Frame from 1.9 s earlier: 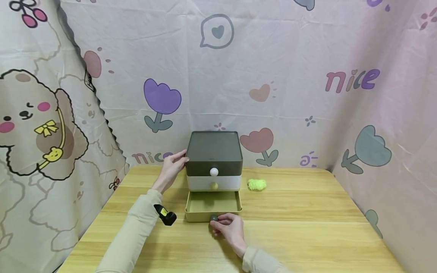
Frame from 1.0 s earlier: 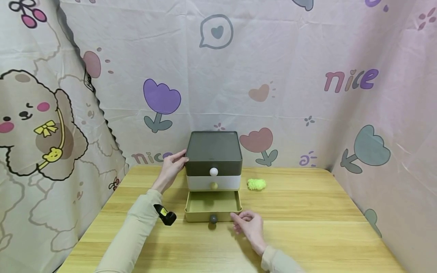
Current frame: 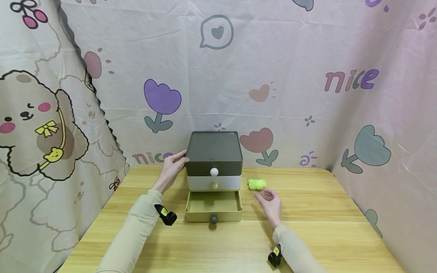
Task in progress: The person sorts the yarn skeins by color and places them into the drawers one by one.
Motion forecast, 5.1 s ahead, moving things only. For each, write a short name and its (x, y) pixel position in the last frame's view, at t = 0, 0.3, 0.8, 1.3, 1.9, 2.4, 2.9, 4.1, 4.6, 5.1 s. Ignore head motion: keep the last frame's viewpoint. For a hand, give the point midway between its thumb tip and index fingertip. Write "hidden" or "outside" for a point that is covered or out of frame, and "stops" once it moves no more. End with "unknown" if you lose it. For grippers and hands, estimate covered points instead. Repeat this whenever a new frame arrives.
lime green yarn skein: (257, 184) (257, 184) (257, 184) (257, 184) (256, 184) (256, 185) (256, 185) (255, 187) (246, 190) (235, 195)
right hand: (255, 193) (256, 189) (257, 185) (256, 185) (255, 185) (254, 188) (254, 188) (253, 190) (243, 194) (232, 199)

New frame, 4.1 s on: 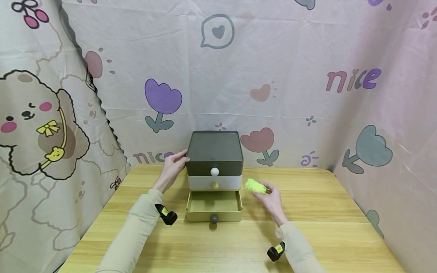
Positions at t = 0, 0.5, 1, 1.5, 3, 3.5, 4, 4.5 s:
lime green yarn skein: (255, 187) (246, 190) (235, 195) (229, 196) (217, 205) stops
right hand: (253, 189) (243, 194) (232, 199) (226, 200) (226, 199) (230, 199) (235, 203) (229, 215)

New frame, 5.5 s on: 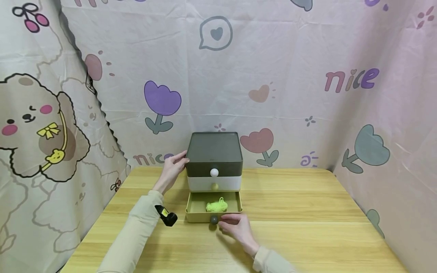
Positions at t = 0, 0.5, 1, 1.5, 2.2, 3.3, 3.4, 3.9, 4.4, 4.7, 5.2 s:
olive yellow drawer with dark knob: (214, 214) (214, 214) (213, 214) (213, 214) (214, 207) (213, 198) stops
right hand: (215, 223) (211, 225) (210, 225) (209, 225) (210, 216) (211, 206) stops

